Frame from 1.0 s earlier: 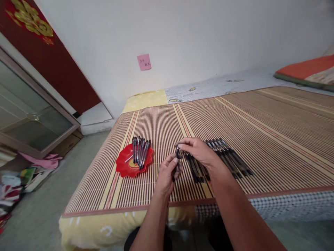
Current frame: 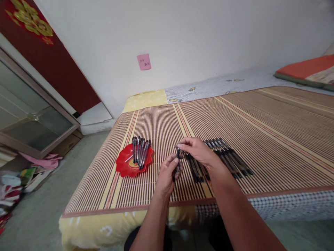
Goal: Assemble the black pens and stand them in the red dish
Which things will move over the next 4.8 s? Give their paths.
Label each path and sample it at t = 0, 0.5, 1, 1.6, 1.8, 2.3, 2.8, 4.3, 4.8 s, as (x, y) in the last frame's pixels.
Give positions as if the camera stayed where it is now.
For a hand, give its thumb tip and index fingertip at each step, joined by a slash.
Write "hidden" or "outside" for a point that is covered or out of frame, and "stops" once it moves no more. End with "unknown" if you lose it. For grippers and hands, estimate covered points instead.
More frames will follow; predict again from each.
black pen: (176, 166) (176, 166) (176, 161) (164, 160) (163, 160) (163, 161) (167, 159) (174, 162) (175, 162)
clear and black pen cap: hidden hidden hidden (179, 149) (173, 158) (171, 162) (175, 151) (175, 147) (175, 148)
left hand: (179, 158)/(179, 158) (180, 158)/(180, 158) (181, 157)/(179, 157) (166, 154)/(165, 156) (164, 154)/(163, 156) (165, 154)/(164, 157) (170, 155)/(169, 156) (176, 158)/(174, 156) (177, 158)/(174, 155)
right hand: (177, 145)/(177, 147) (178, 146)/(179, 148) (176, 144)/(179, 149) (186, 151)/(180, 153) (181, 151)/(176, 150) (174, 161)/(172, 161) (176, 154)/(173, 152) (176, 148)/(174, 143) (176, 149)/(175, 145)

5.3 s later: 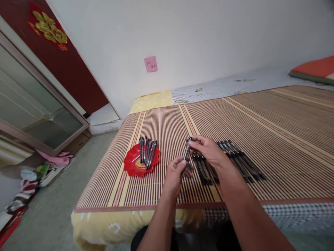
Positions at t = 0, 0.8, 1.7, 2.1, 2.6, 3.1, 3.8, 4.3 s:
black pen: (185, 158) (185, 156) (137, 149) stops
clear and black pen cap: (188, 146) (187, 144) (135, 139) (135, 143) stops
left hand: (187, 160)/(187, 161) (188, 161)/(187, 163) (140, 151)/(139, 152) (138, 153)/(138, 155) (135, 153)/(135, 152) (126, 145)/(138, 137) (156, 151)/(172, 147) (173, 156)/(172, 155)
right hand: (187, 142)/(187, 141) (188, 142)/(186, 140) (189, 138)/(188, 138) (191, 138)/(190, 138) (191, 138)/(189, 138) (192, 137)/(189, 137) (201, 126)/(194, 130) (209, 126)/(207, 128)

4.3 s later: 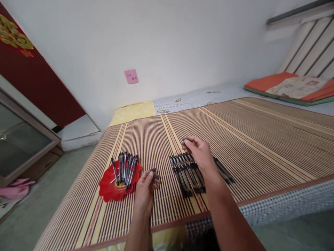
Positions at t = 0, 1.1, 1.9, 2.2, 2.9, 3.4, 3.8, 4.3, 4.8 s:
black pen: (180, 183) (178, 188) (154, 182) (154, 182) (153, 183) (149, 181) (158, 184) stops
thin pen refill with tip: (184, 183) (184, 183) (184, 183) (184, 183) (175, 189) (169, 182) (165, 170) (165, 167) (170, 162)
left hand: (155, 172)/(154, 171) (157, 172)/(156, 173) (157, 171)/(158, 172) (157, 171)/(159, 174) (158, 172)/(158, 174) (153, 171)/(153, 172) (166, 177)/(166, 176) (167, 177)/(166, 175) (158, 172)/(167, 173)
right hand: (184, 140)/(183, 140) (174, 175)/(170, 175) (180, 162)/(177, 164) (179, 167)/(177, 171) (172, 191)/(173, 186) (167, 181)/(167, 183) (163, 160)/(164, 161) (164, 157)/(165, 158) (171, 150)/(172, 151)

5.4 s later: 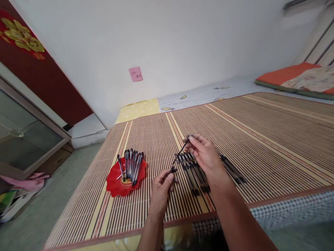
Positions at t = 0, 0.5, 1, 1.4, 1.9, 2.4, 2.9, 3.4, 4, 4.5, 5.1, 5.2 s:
thin pen refill with tip: (181, 151) (180, 151) (181, 150) (181, 150) (174, 157) (167, 164) hidden hidden hidden hidden hidden hidden
left hand: (173, 173)/(175, 170) (174, 174)/(174, 170) (173, 174)/(174, 170) (173, 175)/(175, 171) (172, 173)/(175, 171) (167, 172)/(168, 172) (165, 171)/(166, 171) (165, 172)/(166, 171) (167, 172)/(169, 172) stops
right hand: (189, 137)/(189, 138) (187, 138)/(188, 139) (187, 137)/(187, 137) (187, 137)/(186, 138) (176, 148)/(174, 147) (169, 159)/(165, 158) (169, 158)/(163, 154) (168, 161)/(164, 162) (165, 164)/(166, 163) (165, 160)/(167, 161) (167, 157)/(166, 160) (167, 160)/(165, 161)

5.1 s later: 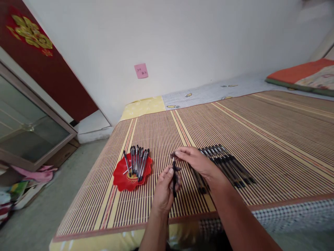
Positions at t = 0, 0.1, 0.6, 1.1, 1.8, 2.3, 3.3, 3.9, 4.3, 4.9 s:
black pen: (174, 180) (174, 179) (175, 180) (175, 179) (175, 179) (173, 179) (165, 177) (165, 177) (169, 177) (171, 176)
clear and black pen cap: hidden hidden hidden hidden hidden hidden (177, 158) (176, 151) stops
left hand: (174, 168)/(176, 169) (174, 168)/(176, 169) (175, 169)/(177, 169) (174, 168)/(177, 169) (176, 169)/(177, 169) (174, 168)/(172, 168) (165, 164)/(164, 167) (167, 166)/(166, 166) (171, 168)/(172, 167) (173, 168)/(174, 168)
right hand: (175, 153)/(173, 157) (174, 157)/(172, 157) (174, 158)/(172, 157) (173, 159)/(172, 159) (173, 159)/(174, 161) (178, 151)/(175, 154) (179, 160)/(178, 160) (173, 155)/(171, 149) (177, 147)/(177, 143) (176, 146)/(177, 143)

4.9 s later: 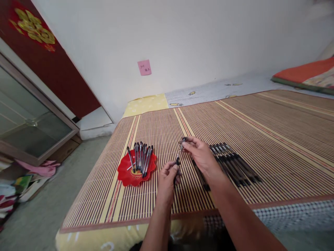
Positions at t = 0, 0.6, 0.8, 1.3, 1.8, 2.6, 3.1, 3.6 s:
black pen: (175, 173) (174, 172) (174, 172) (132, 167) (127, 159) (130, 162) stops
clear and black pen cap: (182, 145) (175, 156) (176, 156) (129, 154) (127, 151) (128, 154) stops
left hand: (178, 164)/(178, 164) (177, 165)/(173, 162) (177, 165)/(172, 163) (136, 158)/(134, 157) (131, 155)/(129, 156) (132, 164)/(131, 167) (131, 161)/(131, 161) (128, 160)/(128, 163)
right hand: (182, 143)/(182, 140) (175, 155)/(175, 151) (174, 155)/(175, 152) (185, 141)/(184, 142) (189, 139)/(187, 140) (184, 141)/(182, 143) (186, 140)/(182, 141) (186, 139)/(184, 141)

